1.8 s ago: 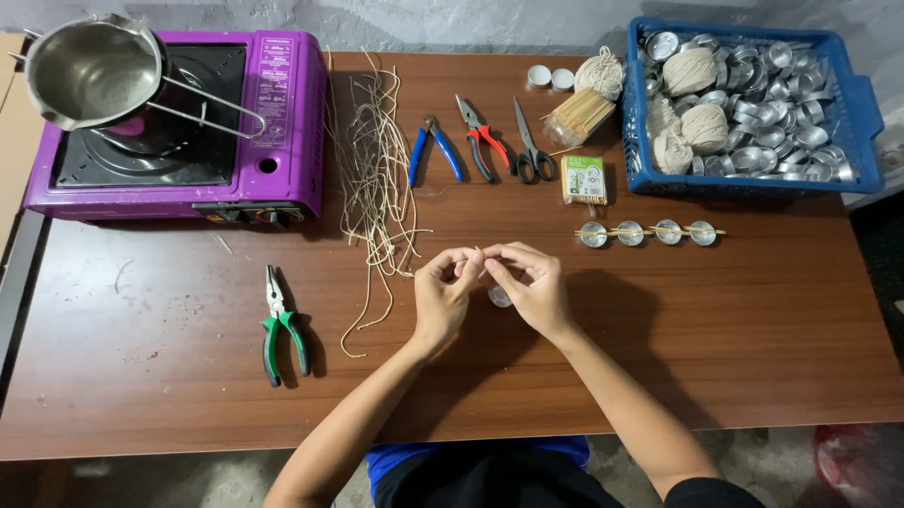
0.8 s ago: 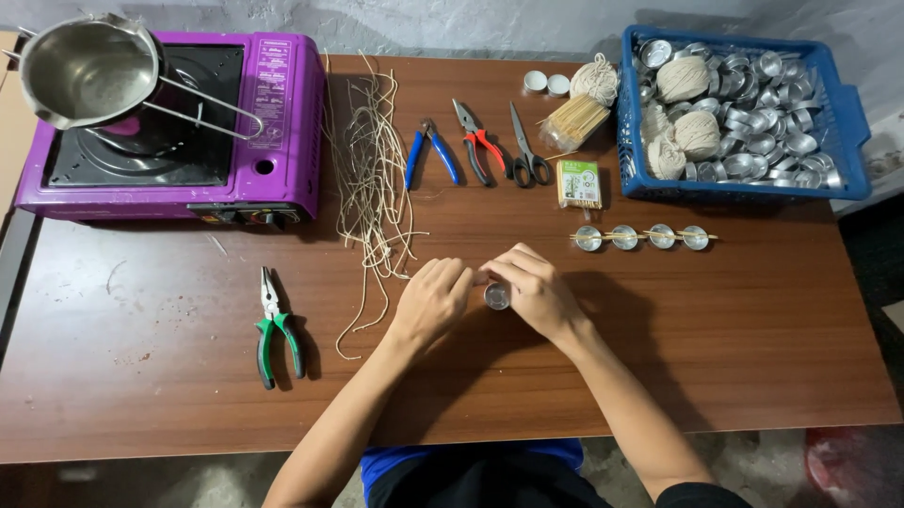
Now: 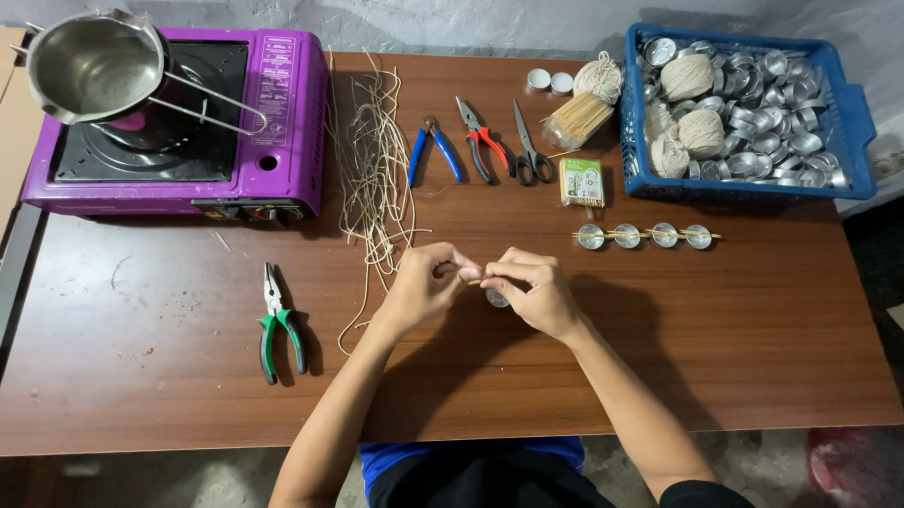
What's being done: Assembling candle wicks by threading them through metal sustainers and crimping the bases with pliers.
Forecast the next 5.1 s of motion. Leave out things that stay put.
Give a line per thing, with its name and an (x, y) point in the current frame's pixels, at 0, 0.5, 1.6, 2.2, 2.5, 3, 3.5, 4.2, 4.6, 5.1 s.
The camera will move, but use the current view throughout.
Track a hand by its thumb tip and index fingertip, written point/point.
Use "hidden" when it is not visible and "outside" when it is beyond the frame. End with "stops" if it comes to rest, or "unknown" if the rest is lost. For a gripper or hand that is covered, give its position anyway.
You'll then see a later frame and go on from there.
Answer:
blue-handled wire cutters: (432, 147) (432, 147) (432, 147) (432, 147) (432, 147) (432, 147) (432, 147) (418, 144) (423, 162) (424, 181)
bound pair of toothpicks: (479, 279) (488, 263) (473, 288) (485, 258) (481, 262) (481, 260) (463, 256) (434, 242) (442, 235) (443, 240)
left hand: (478, 278)/(474, 276) (493, 272)/(487, 275) (466, 274)/(467, 276) (479, 263)/(474, 248) (478, 257)/(481, 258) (473, 256)/(473, 253) (451, 243)/(455, 242) (425, 230)/(427, 216) stops
right hand: (483, 280)/(477, 277) (493, 255)/(495, 258) (481, 284)/(475, 286) (491, 261)/(491, 252) (482, 267)/(482, 255) (484, 267)/(482, 255) (500, 183)/(495, 174) (403, 165)/(445, 142) (418, 158)/(451, 149) (414, 194)/(452, 158)

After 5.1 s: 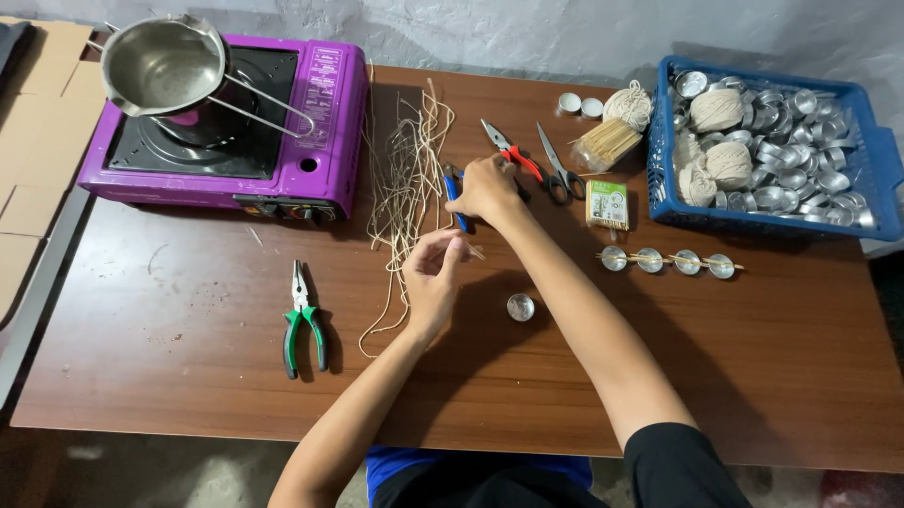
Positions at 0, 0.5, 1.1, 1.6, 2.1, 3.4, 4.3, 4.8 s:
blue-handled wire cutters: (455, 195) (501, 190) (534, 293) (529, 293) (528, 295) (523, 301) (532, 283) (556, 280)
bound pair of toothpicks: (473, 253) (482, 256) (502, 274) (503, 276) (503, 277) (498, 275) (502, 275) (485, 265)
left hand: (459, 240)/(460, 232) (467, 245)/(465, 238) (494, 261)/(489, 256) (493, 262)/(490, 256) (496, 263)/(493, 258) (493, 262)/(490, 259) (492, 260)/(493, 259) (474, 248)/(474, 244)
right hand: (442, 207)/(481, 175) (499, 180)/(495, 199) (532, 294)/(529, 314) (529, 299)/(522, 310) (526, 297)/(521, 313) (521, 293)/(516, 329) (532, 284)/(533, 310) (549, 273)/(548, 300)

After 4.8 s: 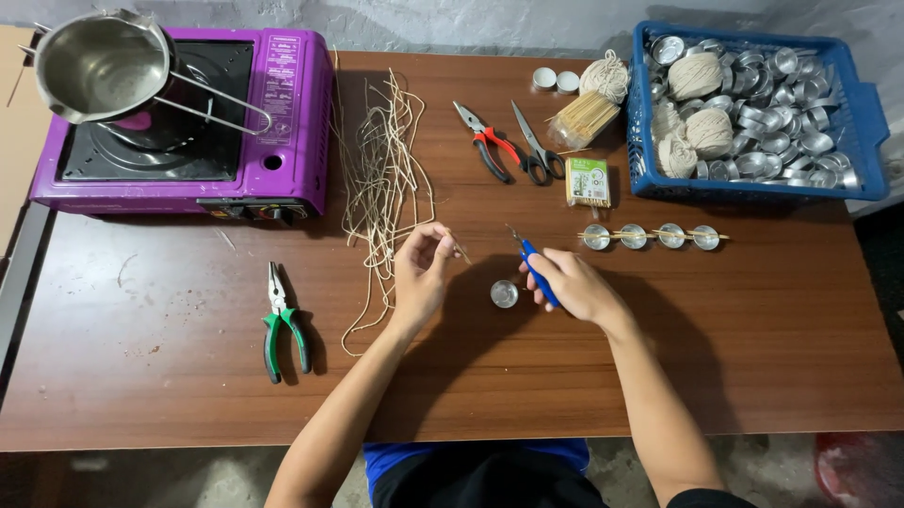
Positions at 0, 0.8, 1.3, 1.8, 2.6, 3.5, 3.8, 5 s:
blue-handled wire cutters: (533, 264) (556, 256) (573, 282) (560, 289) (477, 164) (445, 149) stops
bound pair of toothpicks: (462, 253) (460, 279) (459, 282) (459, 281) (451, 284) stops
left hand: (449, 237)/(449, 233) (461, 263)/(452, 260) (453, 269)/(441, 265) (453, 268)/(441, 268) (448, 269)/(433, 268) (446, 267)/(433, 268) (445, 267)/(436, 265) (454, 252)/(451, 246)
right hand: (527, 256)/(528, 284) (539, 258)/(554, 238) (558, 287)/(587, 272) (547, 298)/(579, 276) (470, 183)/(492, 149) (511, 229)/(513, 227) (535, 248)/(540, 239) (536, 246)/(544, 236)

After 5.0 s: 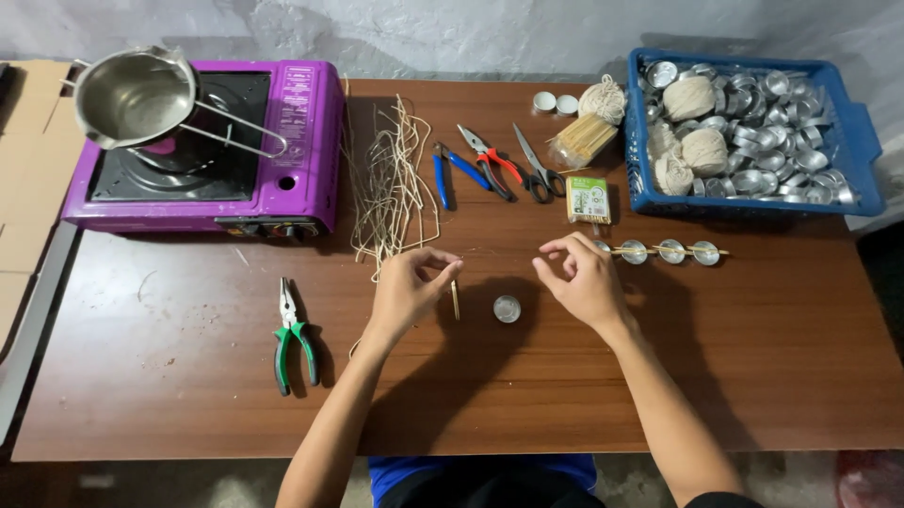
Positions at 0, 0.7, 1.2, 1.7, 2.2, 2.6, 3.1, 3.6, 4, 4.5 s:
bound pair of toothpicks: (455, 298) (455, 298) (442, 290) (469, 278) stops
long cream wick string: hidden (392, 304) (387, 294) (391, 299) (383, 292) (385, 292) (387, 299) (401, 250) (428, 230) (431, 226)
left hand: (459, 268)/(456, 262) (342, 292)/(330, 290) (395, 295)/(390, 287) (399, 315)/(385, 308) (386, 310)/(378, 294) (389, 296)/(379, 290) (366, 372)/(358, 360) (402, 272)/(391, 260) (434, 238)/(427, 225) (439, 226)/(447, 225)
right hand: (538, 262)/(546, 252) (503, 279)/(507, 278) (444, 294)/(460, 292) (465, 259)/(477, 264) (482, 243)/(487, 240) (425, 316)/(425, 303) (489, 263)/(489, 253) (447, 239)/(447, 231) (456, 230)/(458, 226) (538, 182)/(543, 176)

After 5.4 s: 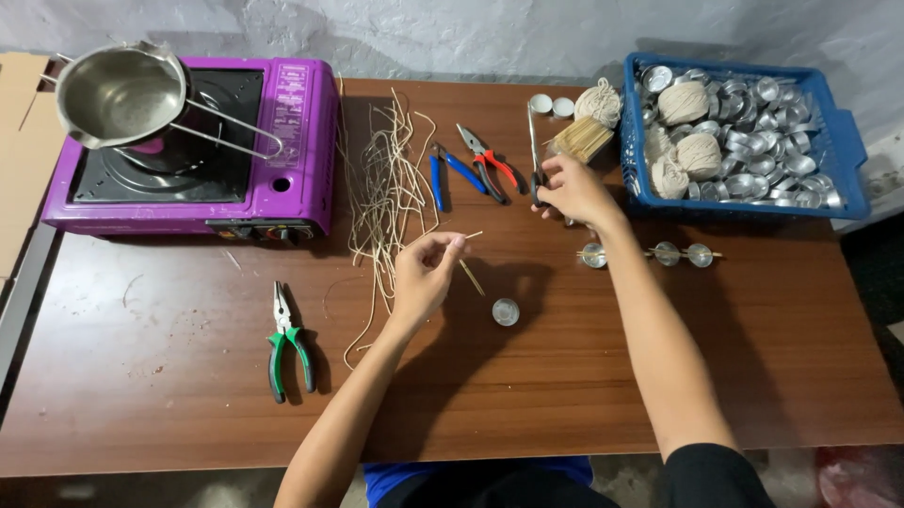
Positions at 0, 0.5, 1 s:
black-handled scissors: (535, 161) (533, 250) (525, 258)
long cream wick string: (455, 243) (495, 224) (504, 234)
left hand: (463, 239)/(469, 240) (501, 223)/(500, 235) (508, 237)/(510, 241)
right hand: (538, 193)/(544, 167) (537, 283)/(510, 270) (510, 287)/(514, 287)

